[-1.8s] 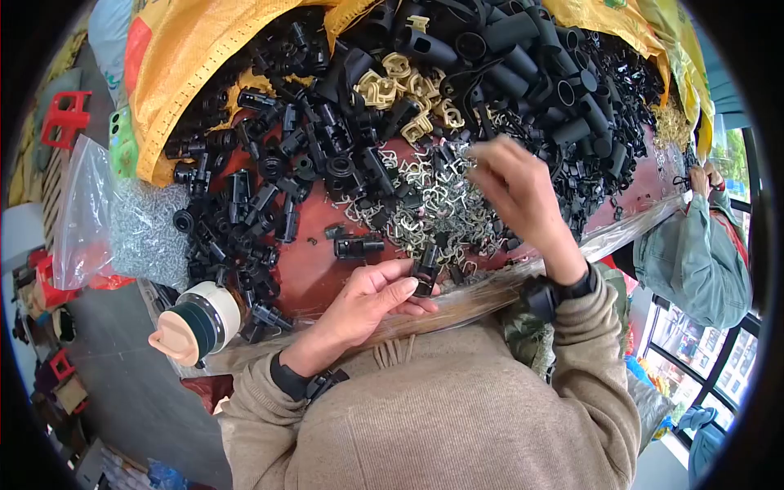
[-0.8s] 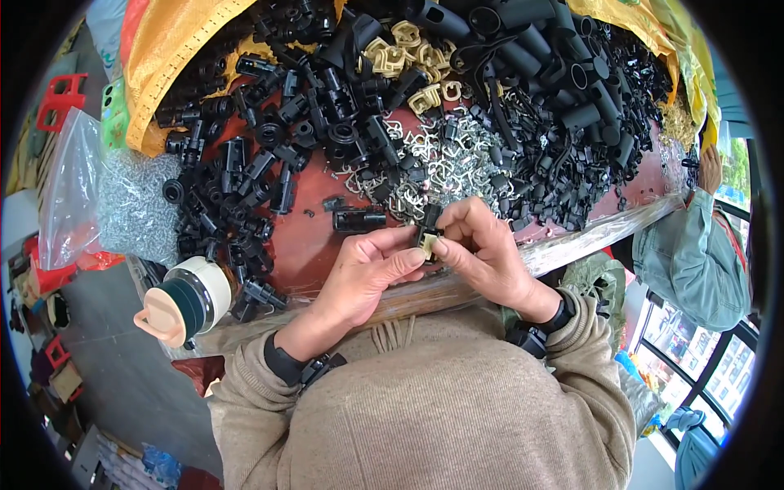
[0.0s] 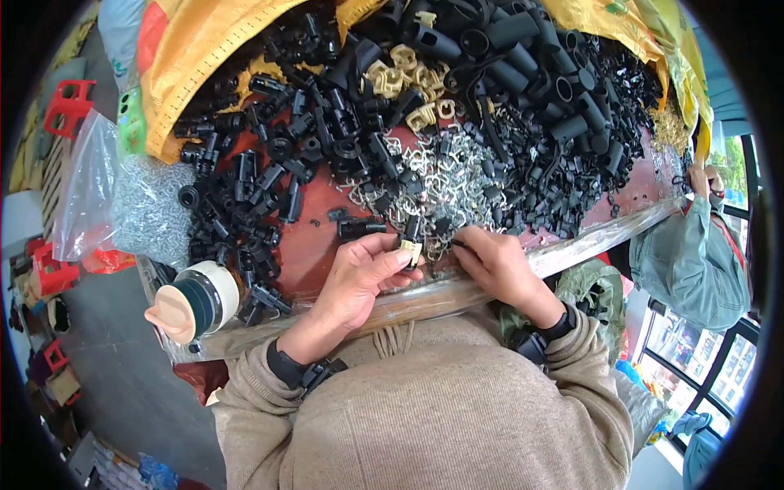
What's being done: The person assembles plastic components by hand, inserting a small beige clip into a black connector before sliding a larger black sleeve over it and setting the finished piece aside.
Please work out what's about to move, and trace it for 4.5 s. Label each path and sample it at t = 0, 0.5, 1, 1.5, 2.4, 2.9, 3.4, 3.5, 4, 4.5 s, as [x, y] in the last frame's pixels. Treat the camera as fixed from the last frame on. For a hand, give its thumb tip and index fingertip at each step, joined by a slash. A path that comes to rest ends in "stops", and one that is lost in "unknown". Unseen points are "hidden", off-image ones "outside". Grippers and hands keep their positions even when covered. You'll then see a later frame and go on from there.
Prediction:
black plastic connector: [412, 236] [417, 232] [424, 235] [434, 239] [438, 255] [436, 264] [423, 268] [424, 268] hidden hidden
beige plastic clip: [409, 251] [415, 249] [422, 252] [428, 254] [428, 265] [422, 265] [429, 270] [429, 270] [422, 257] hidden
small black plastic cap: [458, 245] [456, 242] [452, 251] [437, 261] hidden hidden hidden hidden hidden hidden
black sleeve with lever: [568, 127] [568, 127] [568, 127] [568, 127] [563, 124] [487, 261] [466, 274] [465, 274] [455, 265] [462, 286]
left hand: [403, 251]/[415, 245] [409, 250]/[417, 241] [415, 253]/[421, 242] [421, 261]/[430, 247] [431, 270]/[434, 253] [429, 269]/[433, 253] [433, 274]/[434, 258] [433, 274]/[430, 260] [427, 259]/[424, 249] [436, 264]/[427, 242]
right hand: [460, 252]/[463, 241] [461, 245]/[450, 234] [455, 265]/[447, 234] [431, 279]/[438, 245] [561, 135]/[574, 112] [489, 282]/[469, 241] [467, 271]/[452, 270] [465, 257]/[445, 257] [465, 226]/[438, 242] [464, 325]/[427, 248]

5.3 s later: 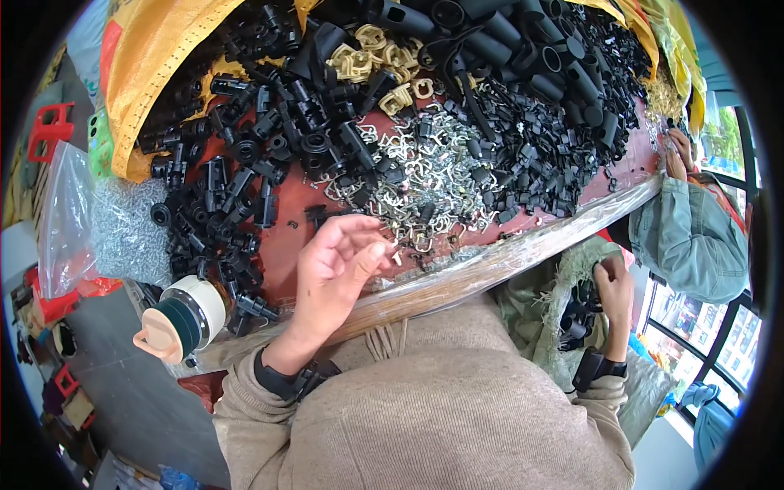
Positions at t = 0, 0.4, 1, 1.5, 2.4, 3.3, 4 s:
black plastic connector: [328, 217] [345, 227] [370, 243] [331, 245] [404, 256] [386, 252] [423, 251]
left hand: [382, 250]/[378, 223] [363, 248]/[356, 217] [373, 248]/[363, 237] [327, 231]/[337, 214] [409, 261]/[416, 234] [408, 254]/[409, 258] [412, 258]/[428, 247]
right hand: [600, 269]/[602, 264] [490, 250]/[492, 241] [445, 243]/[447, 235] [424, 262]/[430, 251] [441, 260]/[437, 236] [427, 267]/[424, 255] [432, 271]/[432, 263]

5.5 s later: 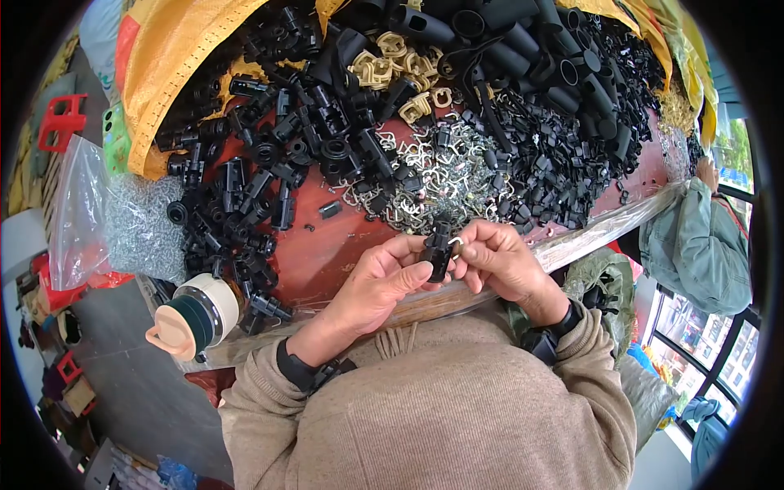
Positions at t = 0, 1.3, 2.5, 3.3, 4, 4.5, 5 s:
black plastic connector: [439, 251] [437, 249] [420, 239] [414, 231] [431, 239] [429, 241] [416, 222]
small bent metal clip: [456, 244] [437, 264] [422, 254] [416, 248] hidden hidden hidden
beige plastic clip: hidden hidden [439, 147] [439, 253] [433, 254] [426, 257] [416, 241]
small black plastic cap: hidden hidden hidden hidden hidden [442, 153] [462, 194]
left hand: [426, 264]/[439, 246] [421, 261]/[436, 248] [410, 260]/[423, 242] [404, 251]/[421, 230] [416, 260]/[428, 237] [417, 260]/[433, 250] [406, 245]/[421, 231]
right hand: [468, 240]/[459, 246] [448, 268]/[454, 263] [440, 165]/[432, 135] [451, 256]/[448, 241] [446, 248]/[451, 248] [457, 161]/[453, 151] [466, 192]/[458, 185]

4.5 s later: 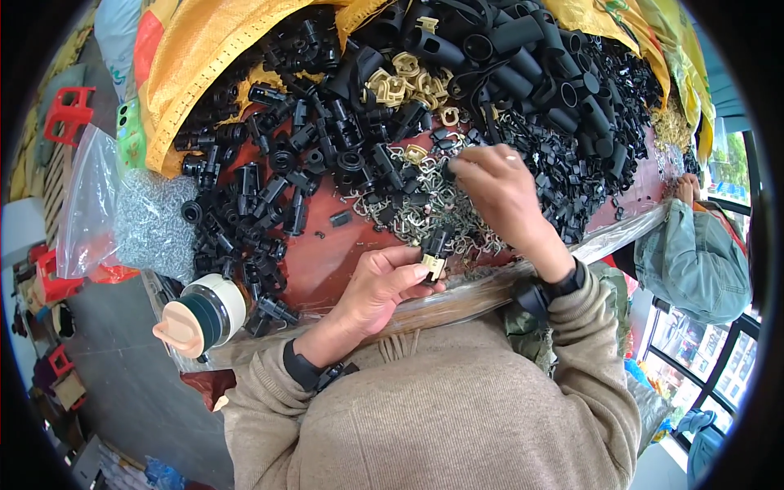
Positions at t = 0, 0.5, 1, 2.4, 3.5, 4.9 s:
black plastic connector: [435, 251] [423, 233] [431, 236] [433, 243] [443, 257] [430, 270]
beige plastic clip: [431, 266] [422, 250] [429, 251] [422, 260] [426, 261] hidden
small black plastic cap: [450, 169] [467, 208] [444, 256] hidden hidden hidden
black sleeve with lever: [512, 82] [512, 82] [512, 82] [522, 118] [488, 258] [463, 276]
left hand: [423, 268]/[438, 260] [414, 254]/[427, 241] [417, 253]/[427, 237] [415, 255]/[424, 240] [427, 262]/[432, 247] [436, 272]/[441, 264]
right hand: [463, 177]/[460, 167] [471, 206]/[463, 199] [455, 252]/[449, 249] [515, 128]/[525, 98] [476, 286]/[479, 236] [469, 293]/[461, 258]

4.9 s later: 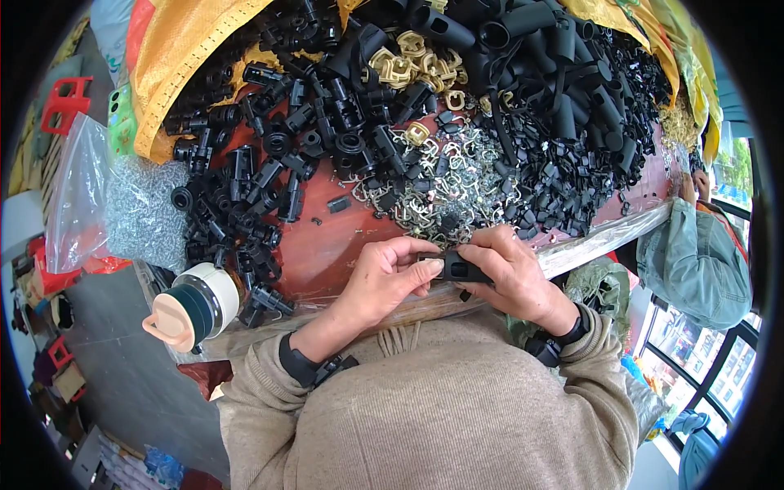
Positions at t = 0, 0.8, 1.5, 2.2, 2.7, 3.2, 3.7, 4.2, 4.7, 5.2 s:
black sleeve with lever: [466, 267] [459, 269] [512, 292] hidden hidden hidden hidden hidden hidden hidden
left hand: [437, 262]/[442, 253] [441, 267]/[440, 251] [448, 297]/[446, 246] [554, 345]/[544, 223] [537, 289]/[534, 222] [315, 173]/[300, 147] [343, 212]/[332, 192] [345, 229]/[339, 212] [410, 266]/[413, 255] [418, 255]/[417, 250]
right hand: [471, 285]/[464, 248] [453, 295]/[452, 245] [495, 312]/[497, 256] [475, 380]/[478, 328] [528, 349]/[532, 306] [567, 285]/[571, 268] [405, 270]/[396, 257] [414, 256]/[408, 248] [427, 255]/[417, 235] [429, 241]/[423, 235]

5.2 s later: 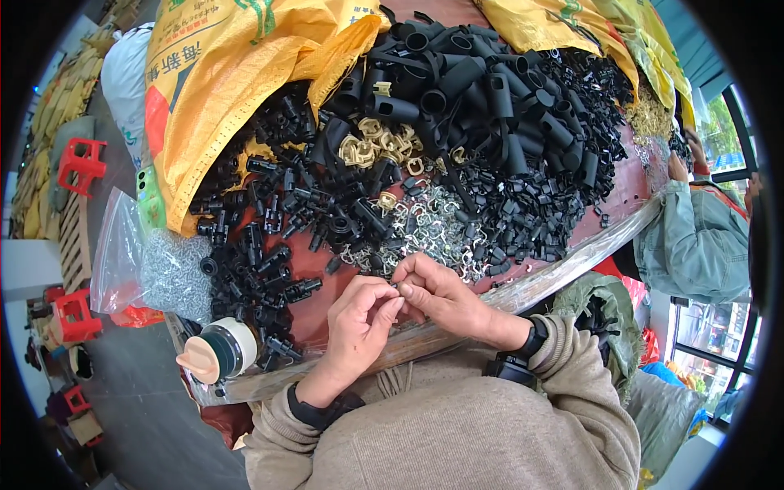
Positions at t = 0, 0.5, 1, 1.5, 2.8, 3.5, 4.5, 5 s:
black plastic connector: hidden hidden [378, 294] [404, 297] [423, 294] [422, 300] [410, 282] [424, 283]
small bent metal clip: hidden hidden hidden hidden hidden hidden [448, 265] [438, 296]
left hand: [397, 300]/[395, 295] [399, 299]/[398, 295] [370, 299]/[361, 287] [398, 315]/[396, 292] [412, 308]/[425, 290] [420, 317]/[430, 301] [399, 295]/[411, 285] [411, 296]/[425, 284]
right hand: [403, 287]/[399, 283] [413, 300]/[412, 304] [421, 302]/[425, 300] [411, 331]/[409, 324] [435, 316]/[434, 308] [430, 320]/[431, 314] [455, 262]/[448, 270] [443, 295]/[445, 306]

